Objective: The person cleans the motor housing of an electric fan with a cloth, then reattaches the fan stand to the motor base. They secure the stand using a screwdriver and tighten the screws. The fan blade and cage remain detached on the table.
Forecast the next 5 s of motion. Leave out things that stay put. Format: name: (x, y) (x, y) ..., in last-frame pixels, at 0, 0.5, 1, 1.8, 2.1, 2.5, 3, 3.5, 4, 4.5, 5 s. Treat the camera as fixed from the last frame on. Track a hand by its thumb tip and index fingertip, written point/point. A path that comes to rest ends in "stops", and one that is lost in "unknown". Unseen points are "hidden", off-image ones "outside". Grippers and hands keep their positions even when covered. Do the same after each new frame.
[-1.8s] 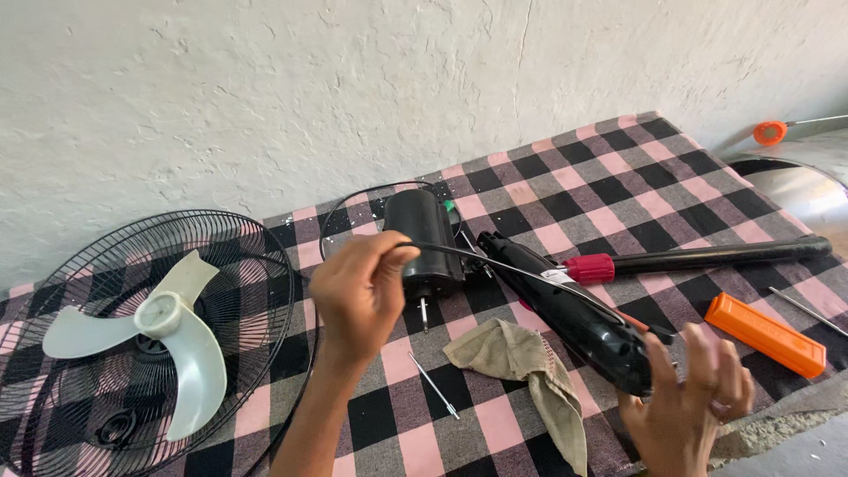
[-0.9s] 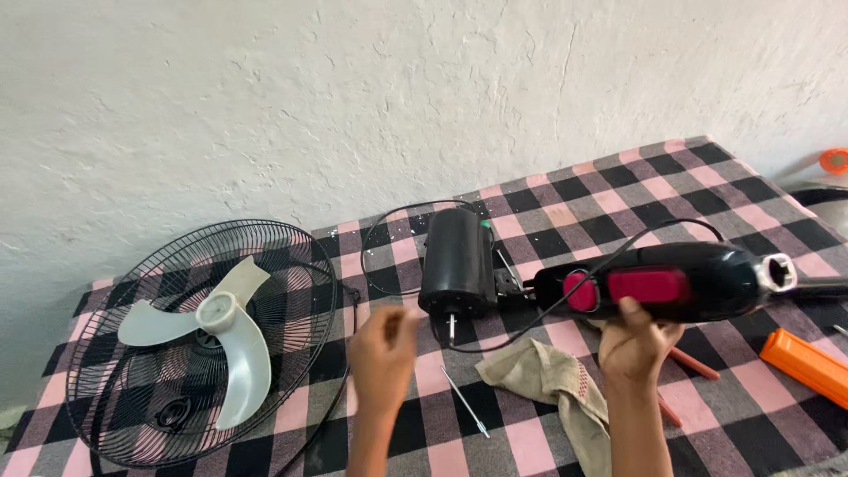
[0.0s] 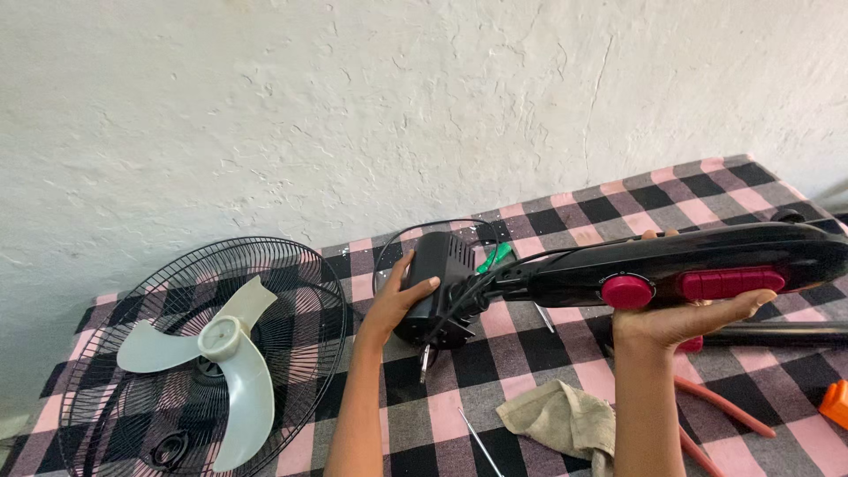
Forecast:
black fan stand with red buttons: (682, 269) (626, 177) (573, 130) (561, 154) (535, 127) (505, 127) (352, 120) (295, 145) (307, 139) (335, 131) (371, 126)
black fan motor housing: (439, 289) (423, 281) (408, 278) (411, 286) (416, 277) (382, 265) (429, 263) (436, 255) (428, 252) (430, 255) (422, 260)
left hand: (436, 282)/(410, 252) (421, 275)/(409, 250) (418, 276)/(405, 247) (412, 277)/(403, 249) (410, 273)/(402, 255) (463, 275)/(428, 240) (418, 241)/(404, 235) (385, 241)/(382, 239) (382, 239)/(385, 247) stops
right hand: (766, 297)/(729, 242) (684, 193)/(671, 146) (631, 112)/(618, 81) (607, 143)/(597, 107) (580, 99)/(554, 89) (503, 139)/(516, 114) (460, 193)/(439, 188) (413, 259)/(406, 240) (404, 254)/(406, 238) (407, 254)/(407, 241) (395, 263)/(402, 250)

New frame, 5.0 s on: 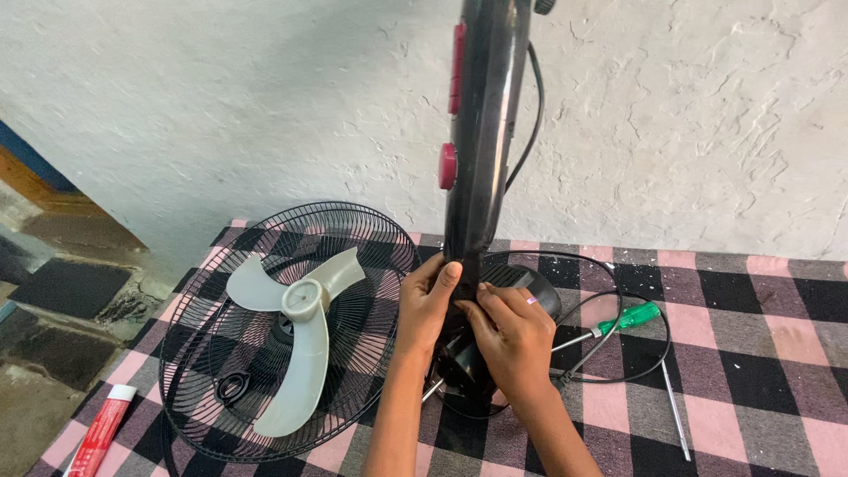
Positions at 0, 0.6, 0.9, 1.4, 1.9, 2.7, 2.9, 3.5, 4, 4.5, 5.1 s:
black fan stand with red buttons: (486, 119) (525, 119) (559, 122) (516, 134) (435, 116) (458, 125) (463, 124) (459, 120) (461, 126) (477, 122) (458, 118)
black fan motor housing: (484, 338) (481, 344) (501, 347) (482, 353) (487, 353) (480, 351) stops
left hand: (458, 261)/(467, 273) (469, 283)/(474, 272) (454, 271)/(478, 272) (446, 264)/(472, 281) (445, 284)/(463, 284) (445, 279)/(465, 281) (449, 280)/(467, 286) (462, 283)/(472, 274) (460, 285)/(470, 278) (464, 281)/(464, 292) (462, 282)/(472, 281)
right hand: (464, 304)/(479, 291) (498, 280)/(522, 241) (510, 194)/(523, 142) (456, 223)/(491, 155) (405, 186)/(449, 140) (468, 314)/(487, 267) (464, 310)/(486, 265) (473, 307)/(488, 267) (459, 316)/(488, 275) (463, 310)/(493, 288) (464, 309)/(492, 292)

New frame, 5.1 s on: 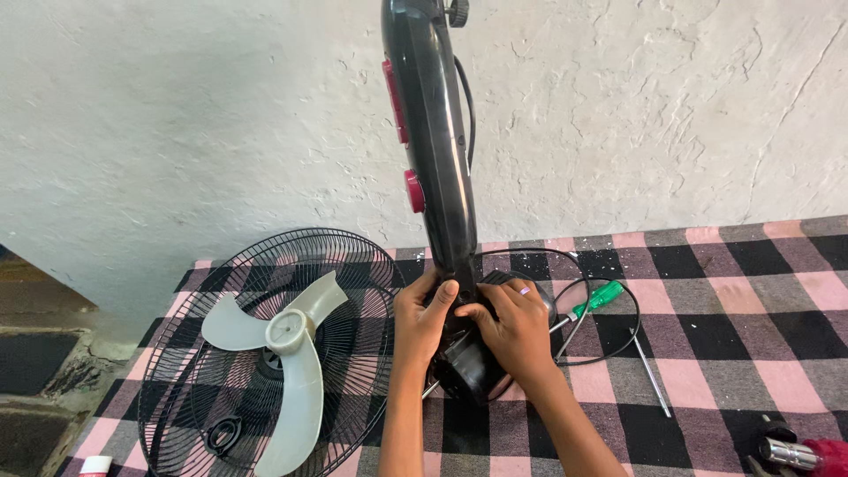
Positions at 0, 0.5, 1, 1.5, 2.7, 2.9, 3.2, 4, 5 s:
black fan stand with red buttons: (431, 133) (490, 132) (503, 137) (472, 138) (447, 135) (445, 135) (412, 136) (422, 138) (440, 137)
left hand: (457, 283)/(462, 281) (457, 279)/(460, 263) (461, 288)/(466, 267) (461, 291)/(457, 258) (458, 268)/(455, 235) (457, 268)/(449, 232) (450, 265)/(445, 232) (440, 264)/(444, 231) (446, 262)/(442, 222)
right hand: (460, 308)/(482, 288) (452, 313)/(480, 286) (448, 317)/(485, 278) (456, 311)/(477, 282) (465, 306)/(475, 271) (466, 303)/(475, 270) (467, 298)/(474, 267) (461, 298)/(475, 274) (486, 299)/(493, 276)

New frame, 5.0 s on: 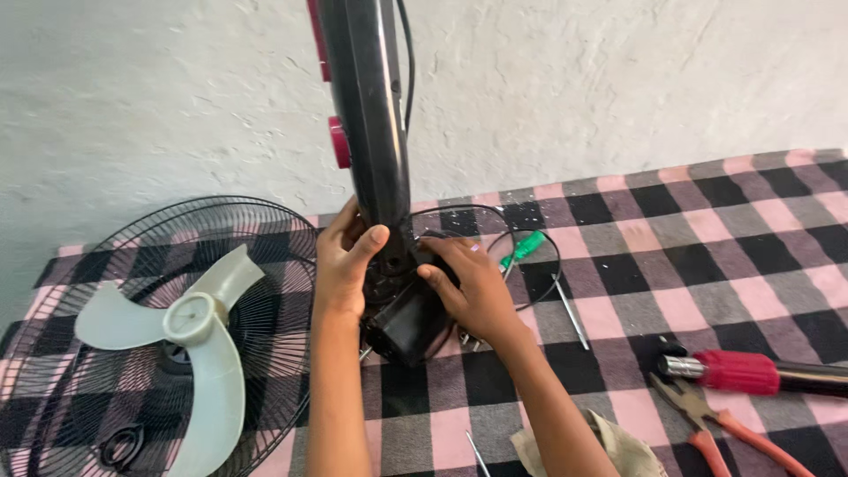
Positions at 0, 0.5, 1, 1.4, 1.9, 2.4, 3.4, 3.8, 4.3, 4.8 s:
black fan stand with red buttons: (367, 99) (373, 159) (371, 145) (370, 135) (374, 148) (373, 129) (375, 126) (371, 132) stops
black fan motor housing: (417, 311) (437, 298) stops
beige cloth: (610, 450) (610, 450) (610, 450) outside (670, 305) stops
right hand: (430, 270)/(434, 247) (556, 427)/(542, 412) (703, 463)/(711, 446) outside/(627, 471) (679, 464)/(658, 444) (594, 424)/(580, 394) (415, 226)/(403, 222) (411, 230)/(395, 226) (411, 229)/(401, 232) (411, 230)/(404, 232)

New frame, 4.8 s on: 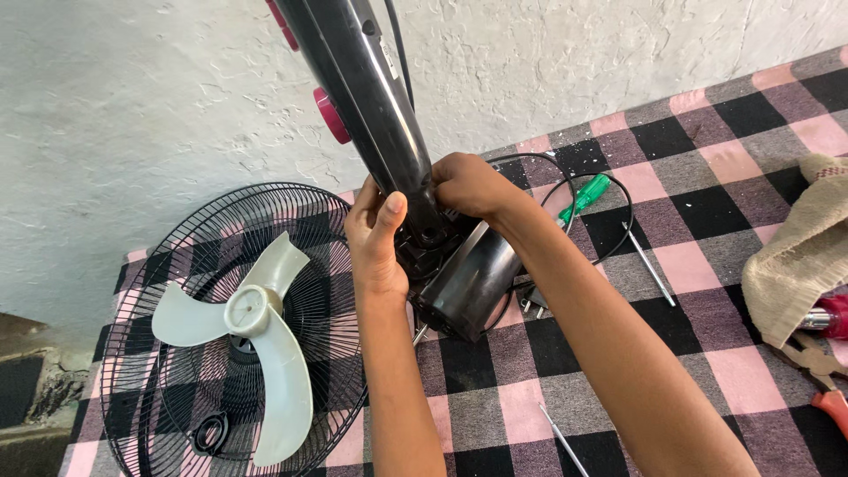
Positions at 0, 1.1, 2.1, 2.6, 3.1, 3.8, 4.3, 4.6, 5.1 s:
black fan stand with red buttons: (360, 86) (353, 74) (364, 73) (362, 70) (317, 67) (302, 69) (316, 65) (309, 60) (316, 61)
left hand: (398, 199)/(398, 167) (400, 201)/(400, 170) (406, 197)/(396, 162) (403, 194)/(393, 168) (398, 203)/(389, 176) (394, 205)/(385, 184) (415, 213)/(398, 185) (410, 215)/(395, 185) (416, 219)/(401, 192)
right hand: (435, 196)/(428, 199) (434, 204)/(426, 207) (436, 205)/(418, 198) (441, 206)/(429, 205) (431, 204)/(416, 204) (422, 207)/(410, 209) (439, 207)/(423, 209) (439, 207)/(418, 207) (433, 185)/(429, 204)

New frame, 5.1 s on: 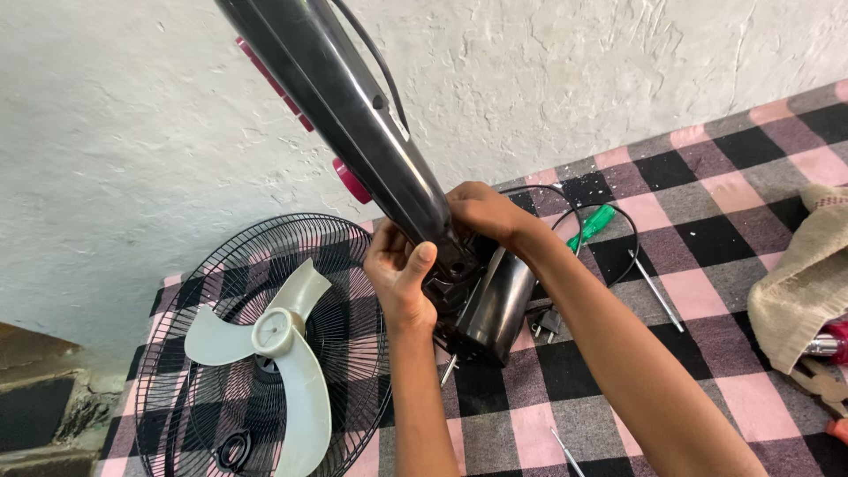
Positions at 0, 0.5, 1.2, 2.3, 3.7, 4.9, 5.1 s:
black fan stand with red buttons: (342, 109) (447, 86) outside (837, 325) (824, 340) (815, 342) (806, 334)
black fan motor housing: (490, 305) (491, 317) (492, 309) (531, 296) stops
short metal bolt: hidden hidden hidden (612, 295) (632, 290) (592, 242) (589, 237)
left hand: (432, 246)/(418, 221) (482, 270)/(441, 211) (660, 361)/(573, 275) (608, 307)/(624, 285) (626, 300)/(634, 284) (601, 243)/(595, 237) (597, 239)/(589, 236)
right hand: (448, 212)/(445, 230) (496, 219)/(472, 223) (717, 343)/(605, 274) (677, 366)/(679, 296) (707, 387)/(694, 328) (712, 398)/(705, 329) (699, 388)/(700, 329)

